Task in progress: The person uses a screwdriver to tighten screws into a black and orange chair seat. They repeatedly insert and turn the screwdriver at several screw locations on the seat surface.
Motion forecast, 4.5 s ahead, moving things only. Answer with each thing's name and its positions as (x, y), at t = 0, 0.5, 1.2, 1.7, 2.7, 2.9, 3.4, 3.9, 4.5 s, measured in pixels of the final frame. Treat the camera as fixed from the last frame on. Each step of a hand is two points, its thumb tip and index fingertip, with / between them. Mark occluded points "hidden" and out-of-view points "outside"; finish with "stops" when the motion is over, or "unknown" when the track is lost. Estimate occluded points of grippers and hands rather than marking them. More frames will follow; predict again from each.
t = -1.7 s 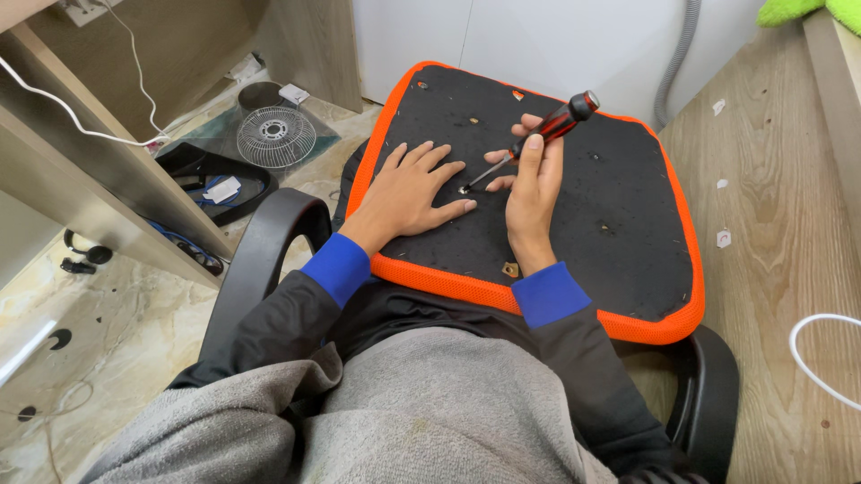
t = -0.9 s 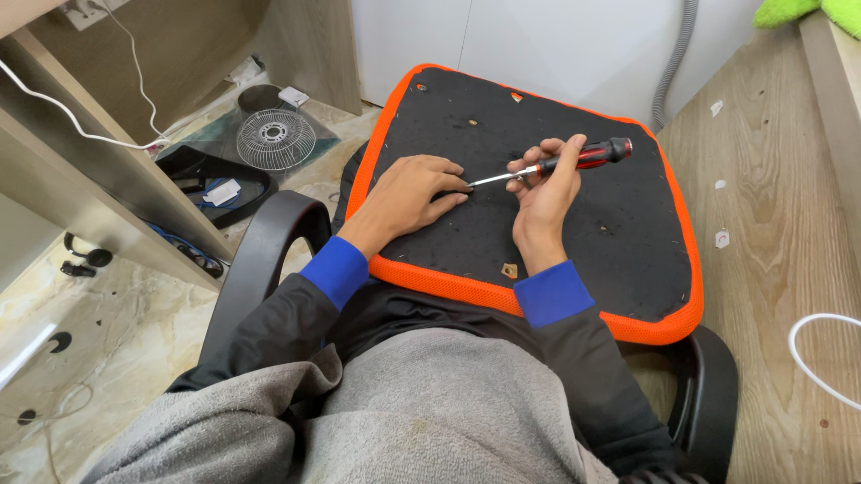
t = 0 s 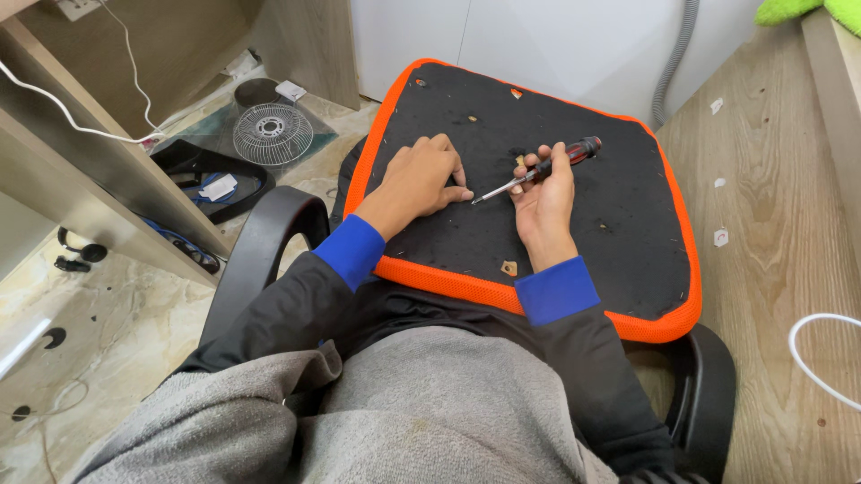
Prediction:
red and black screwdriver: (541, 169) (539, 169) (540, 169) (539, 170) (628, 168) (643, 186) (614, 185) (605, 185) (620, 187)
silver screw: hidden hidden hidden hidden hidden hidden hidden (464, 186) (491, 196)
left hand: (467, 198)/(456, 187) (475, 191)/(454, 184) (474, 193)/(457, 187) (465, 196)/(455, 186) (460, 186)/(465, 178) (461, 190)/(465, 176) (464, 172)/(473, 164) (457, 184)/(466, 179) (472, 178)/(474, 160)
right hand: (563, 144)/(544, 152) (559, 144)/(542, 151) (557, 144)/(542, 150) (552, 146)/(541, 152) (640, 158)/(641, 138) (672, 171)/(659, 155) (634, 165)/(617, 161) (629, 166)/(605, 163) (646, 181)/(627, 164)

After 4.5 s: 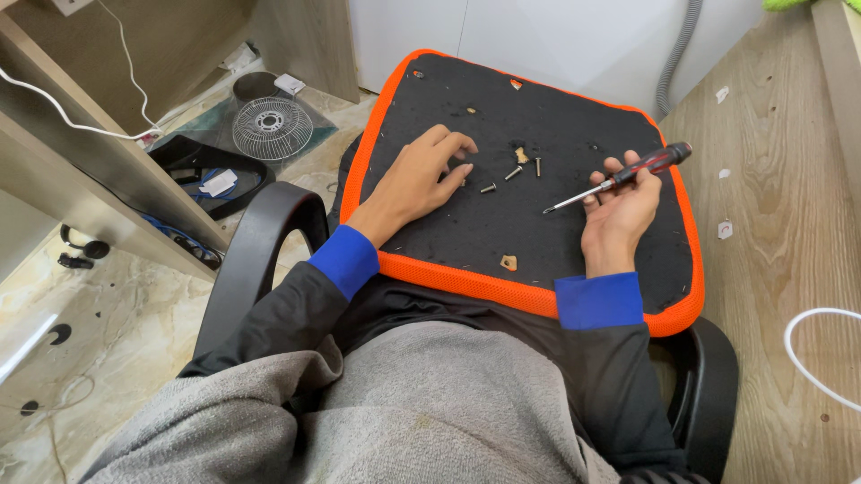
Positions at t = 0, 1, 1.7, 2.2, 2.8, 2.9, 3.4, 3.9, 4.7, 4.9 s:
red and black screwdriver: (620, 177) (619, 186) (612, 186) (609, 189) (608, 190) (609, 190) (605, 176) (596, 178) (611, 188) (607, 189)
silver screw: (538, 167) hidden hidden hidden (560, 143) (559, 138) (576, 170) (565, 178) (510, 203) (504, 212)
left hand: (469, 171)/(471, 152) (559, 207)/(547, 155) (540, 183)/(553, 168) (543, 173)/(561, 160) (548, 150)/(555, 146) (547, 145)/(553, 141) (563, 174)/(570, 166) (557, 186)/(565, 171) (516, 212)/(516, 204) (510, 224)/(513, 218)
right hand: (646, 171)/(628, 154) (654, 175)/(628, 162) (649, 176)/(621, 162) (647, 176)/(621, 167) (644, 176)/(619, 169) (645, 176)/(620, 168) (601, 151)/(589, 153) (586, 156)/(573, 172) (619, 154)/(598, 167) (617, 155)/(595, 168)

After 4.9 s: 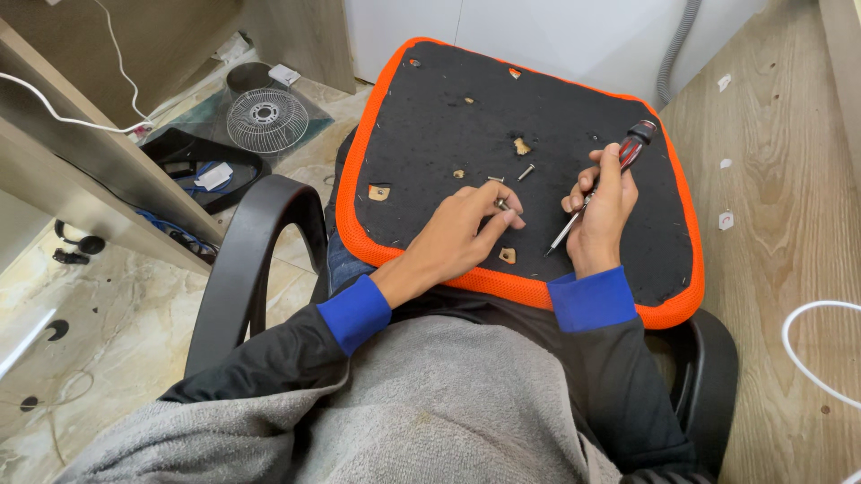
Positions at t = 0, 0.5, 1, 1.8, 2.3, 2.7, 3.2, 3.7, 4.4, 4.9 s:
red and black screwdriver: (607, 180) (601, 183) (600, 181) (602, 183) (602, 181) (601, 181) (600, 182) (600, 181) (572, 170) (574, 180)
silver screw: (502, 204) (501, 252) hidden hidden (510, 248) (507, 243) (510, 254) hidden hidden hidden
left hand: (509, 216)/(511, 210) (506, 268)/(506, 264) (503, 260)/(500, 250) (513, 258)/(507, 259) (506, 255)/(511, 248) (500, 237)/(510, 235) (501, 241)/(516, 251) (510, 257)/(503, 259) (517, 264)/(511, 250) (513, 266)/(510, 254)
right hand: (617, 146)/(594, 159) (611, 149)/(590, 160) (608, 148)/(587, 160) (609, 146)/(588, 159) (608, 145)/(588, 157) (608, 145)/(588, 158) (608, 143)/(586, 155) (607, 145)/(587, 158) (575, 152)/(577, 135) (588, 155)/(622, 123)

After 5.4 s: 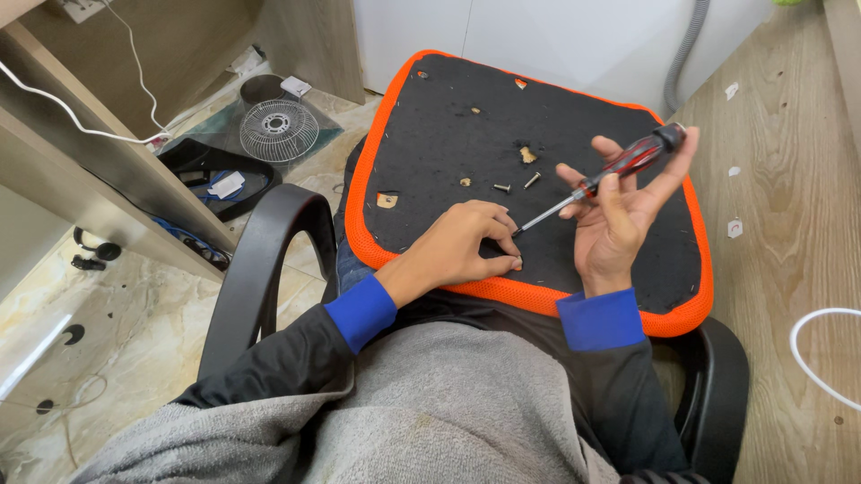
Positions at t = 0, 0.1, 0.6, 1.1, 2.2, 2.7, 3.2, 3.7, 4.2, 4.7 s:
red and black screwdriver: (600, 180) (613, 183) (603, 186) (590, 191) (572, 199) (583, 206) (575, 204) (568, 201) (573, 200) (565, 201)
left hand: (515, 266)/(513, 255) (514, 266)/(512, 256) (515, 266)/(514, 254) (518, 265)/(512, 253) (517, 264)/(510, 252) (516, 264)/(510, 253) (516, 263)/(511, 250) (512, 264)/(511, 250) (510, 252)/(508, 206) (508, 245)/(512, 206)
right hand: (610, 173)/(694, 137) (622, 170)/(712, 139) (592, 179)/(705, 139) (573, 187)/(670, 136) (554, 205)/(621, 143) (581, 190)/(633, 139) (575, 187)/(619, 133) (604, 189)/(616, 136) (605, 192)/(623, 137) (587, 191)/(611, 139)

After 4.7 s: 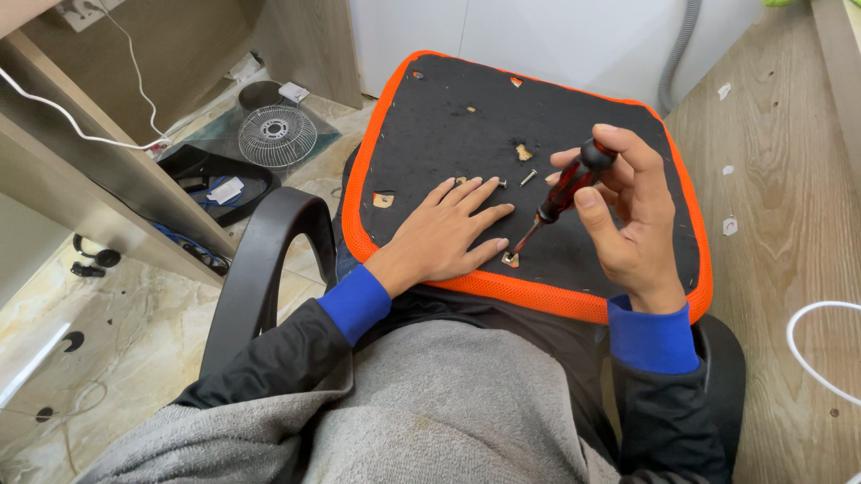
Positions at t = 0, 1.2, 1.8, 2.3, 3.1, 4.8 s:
red and black screwdriver: (557, 200) (561, 213) (567, 206) (563, 209) (566, 213) (571, 217)
right hand: (578, 190)/(601, 139) (569, 209)/(604, 152) (585, 207)/(620, 149) (576, 205)/(614, 158) (607, 198)/(621, 146) (579, 204)/(621, 152)

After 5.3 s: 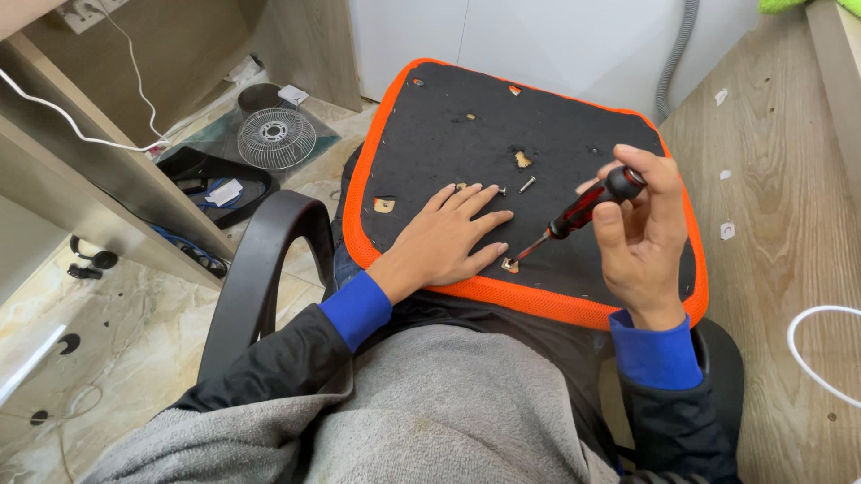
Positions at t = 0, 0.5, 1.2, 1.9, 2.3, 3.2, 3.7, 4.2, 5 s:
right hand: (595, 204)/(622, 148) (605, 204)/(622, 154) (571, 200)/(620, 142) (601, 207)/(621, 153) (597, 205)/(629, 150) (601, 210)/(622, 156) (590, 207)/(615, 153) (604, 209)/(617, 161) (579, 212)/(612, 157)

